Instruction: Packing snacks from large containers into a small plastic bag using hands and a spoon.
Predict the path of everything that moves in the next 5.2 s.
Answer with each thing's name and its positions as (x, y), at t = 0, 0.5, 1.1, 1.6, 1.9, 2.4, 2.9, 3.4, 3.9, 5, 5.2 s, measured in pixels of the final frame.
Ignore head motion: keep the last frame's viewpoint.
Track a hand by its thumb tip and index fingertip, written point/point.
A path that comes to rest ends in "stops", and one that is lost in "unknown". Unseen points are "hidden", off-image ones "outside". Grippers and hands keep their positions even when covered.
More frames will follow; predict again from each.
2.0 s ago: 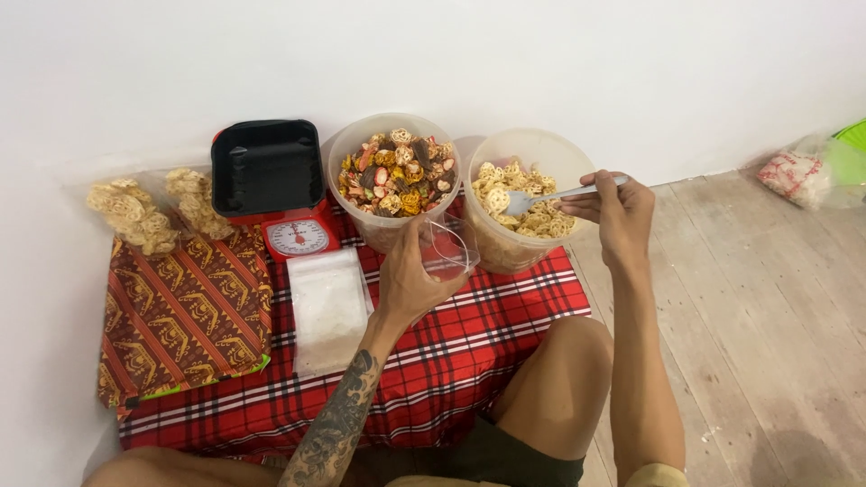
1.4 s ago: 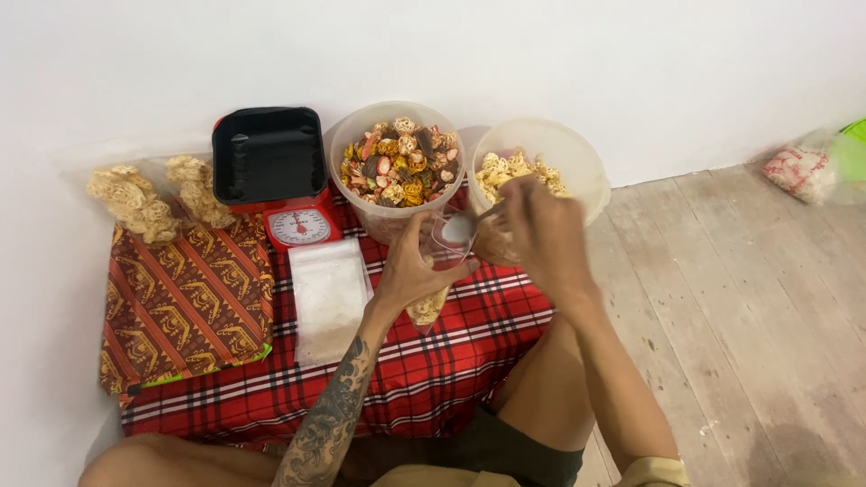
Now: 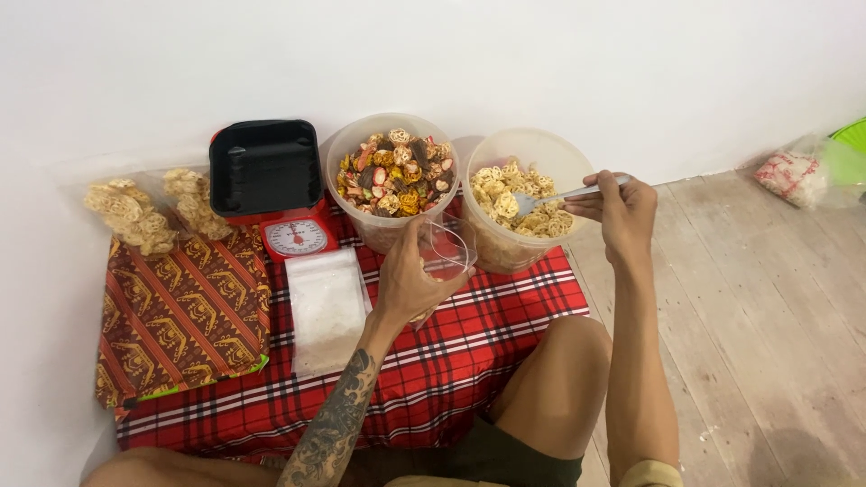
metal spoon: (558, 196) (481, 225) (549, 187) (542, 195) (556, 192) (484, 230) (558, 185) (533, 202) (525, 194) (553, 206) (540, 212)
right hand: (609, 175)/(590, 183) (498, 205)/(487, 210) (567, 167)/(561, 173) (590, 171)/(571, 180) (612, 170)/(592, 178) (500, 210)/(490, 220) (585, 163)/(576, 169) (561, 178)/(549, 189) (570, 172)/(549, 182) (591, 174)/(576, 187) (577, 178)/(560, 194)

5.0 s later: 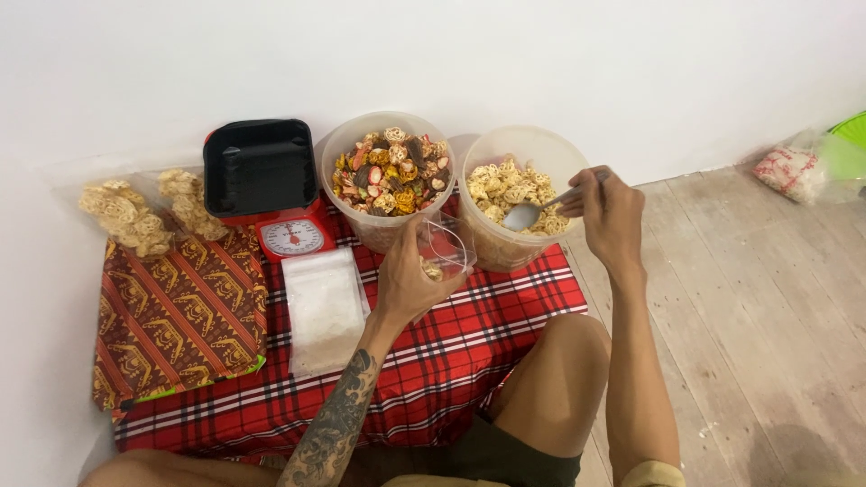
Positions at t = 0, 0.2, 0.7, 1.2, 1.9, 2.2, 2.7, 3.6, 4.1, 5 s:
metal spoon: (549, 203) (537, 210) (528, 200) (532, 190) (472, 223) (466, 231) (532, 182) (530, 196) (529, 202) (542, 178)
right hand: (587, 171)/(572, 184) (573, 175)/(556, 191) (577, 177)/(556, 185) (580, 174)/(562, 178) (486, 215)/(479, 208) (473, 226)/(464, 223) (573, 165)/(555, 169) (580, 176)/(560, 183) (580, 170)/(561, 181) (573, 160)/(561, 165)

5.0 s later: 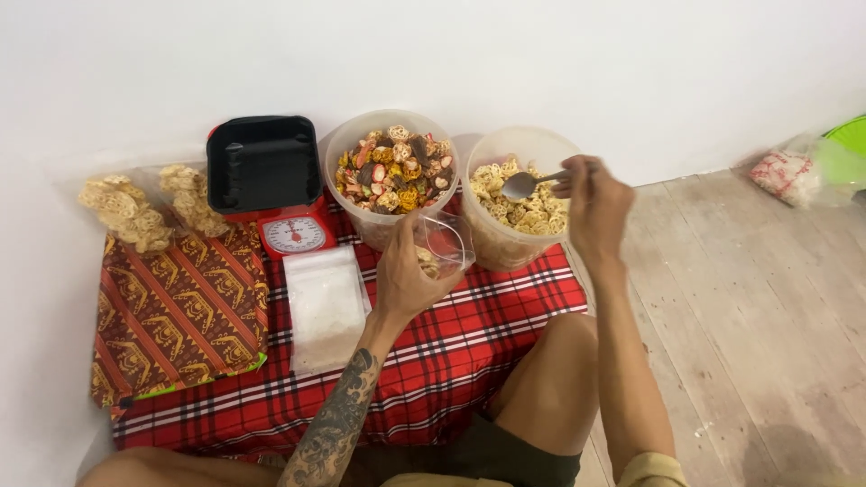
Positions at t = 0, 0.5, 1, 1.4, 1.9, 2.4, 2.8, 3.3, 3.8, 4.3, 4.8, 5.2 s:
metal spoon: (544, 179) (522, 184) (529, 172) (525, 193) (537, 182) (533, 189) (536, 190) (550, 189) (475, 237) (537, 181) (515, 183) (526, 190)
right hand: (574, 160)/(563, 166) (558, 167)/(542, 173) (548, 159)/(538, 163) (559, 171)/(543, 181) (585, 165)/(564, 173) (571, 169)/(553, 177) (580, 170)/(561, 180) (604, 170)/(584, 178) (487, 224)/(479, 225) (588, 165)/(565, 175) (544, 165)/(530, 174) (566, 171)/(547, 180)

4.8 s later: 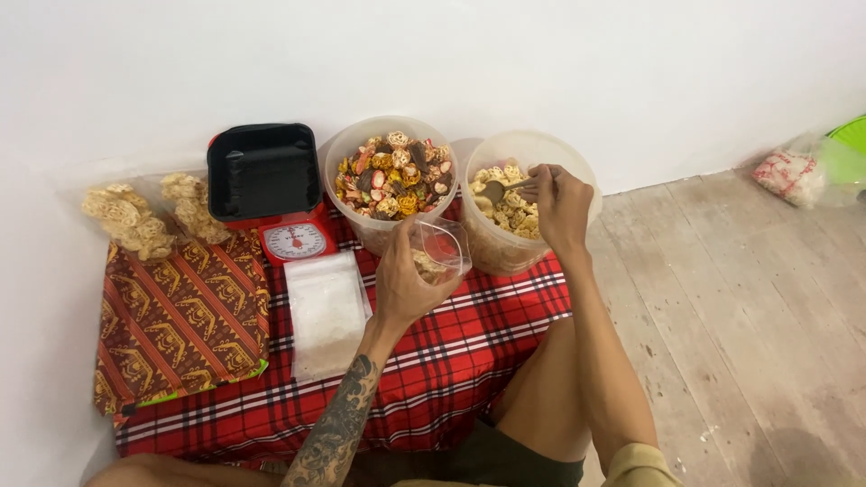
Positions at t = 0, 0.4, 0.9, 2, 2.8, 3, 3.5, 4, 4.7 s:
metal spoon: (514, 185) (525, 192) (549, 188) (493, 211) (511, 215) (503, 218) stops
small clear zip bag: (437, 256) (439, 255) (442, 255) (439, 259) (437, 263) (432, 266) (419, 275) (400, 285) (396, 276)
left hand: (465, 270)/(422, 215) (466, 272)/(426, 215) (470, 273)/(431, 216) (467, 274)/(424, 221) (468, 277)/(420, 225) (468, 277)/(417, 227) (442, 297)/(398, 239) (373, 277)/(365, 245) (367, 279)/(369, 268)
right hand: (543, 167)/(529, 176) (565, 173)/(546, 182) (599, 170)/(580, 177) (529, 204)/(516, 204) (514, 217)/(516, 216) (494, 234)/(506, 206) (451, 256)/(445, 253) (436, 257)/(430, 257) (433, 276)/(432, 263)

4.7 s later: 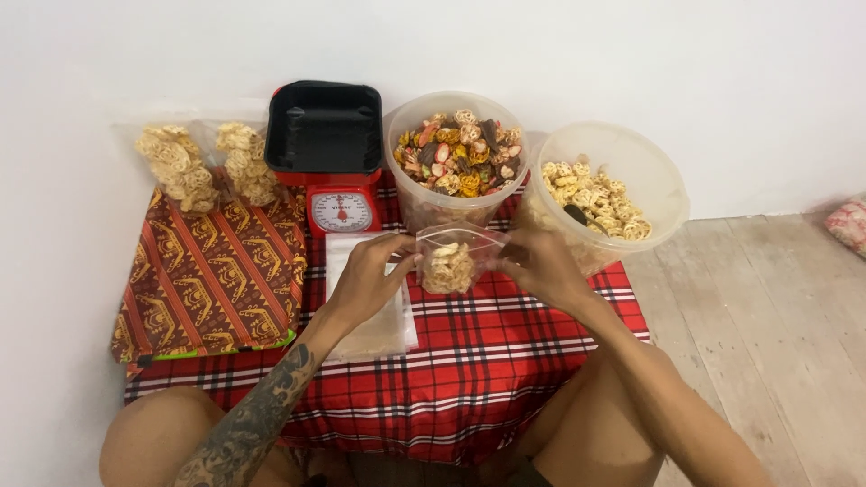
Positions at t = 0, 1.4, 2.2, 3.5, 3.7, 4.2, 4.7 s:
small clear zip bag: (451, 261) (446, 250) (442, 271) (438, 268) (441, 266) (439, 256) (431, 261)
left hand: (418, 258)/(423, 247) (418, 245)/(424, 242) (447, 266)/(444, 256) (440, 239)/(439, 240) (443, 245)/(439, 244) (432, 222)/(422, 205) (416, 207)/(412, 197)
right hand: (491, 267)/(491, 252) (484, 248)/(480, 245) (462, 266)/(460, 249) (448, 262)/(454, 248) (455, 251)/(459, 242) (448, 243)/(458, 242) (420, 287)/(417, 259)

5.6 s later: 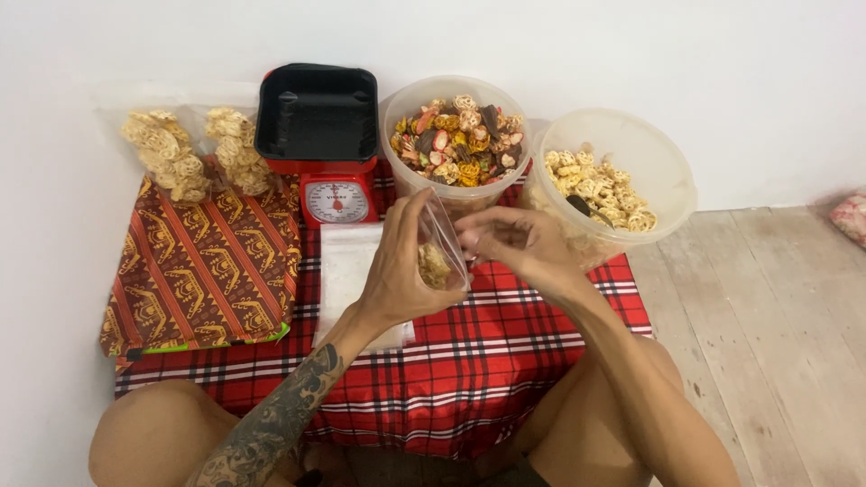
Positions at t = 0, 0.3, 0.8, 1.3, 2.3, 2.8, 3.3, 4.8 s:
metal spoon: (579, 206) (579, 206) (579, 206) (579, 206) (600, 207) (615, 182) (620, 182) (520, 209)
small clear zip bag: (438, 254) (444, 258) (449, 259) (453, 258) (479, 241) (473, 240) (473, 243) (465, 249)
left hand: (470, 285)/(435, 191) (473, 295)/(445, 195) (473, 288)/(449, 199) (478, 292)/(455, 205) (511, 272)/(484, 180) (503, 271)/(476, 181) (501, 270)/(478, 183) (500, 268)/(463, 185)
right hand: (469, 238)/(461, 228) (464, 254)/(459, 240) (464, 242)/(458, 235) (489, 245)/(476, 237) (614, 203)/(613, 191) (639, 162)/(626, 168) (666, 161)/(652, 167) (546, 186)/(533, 183)

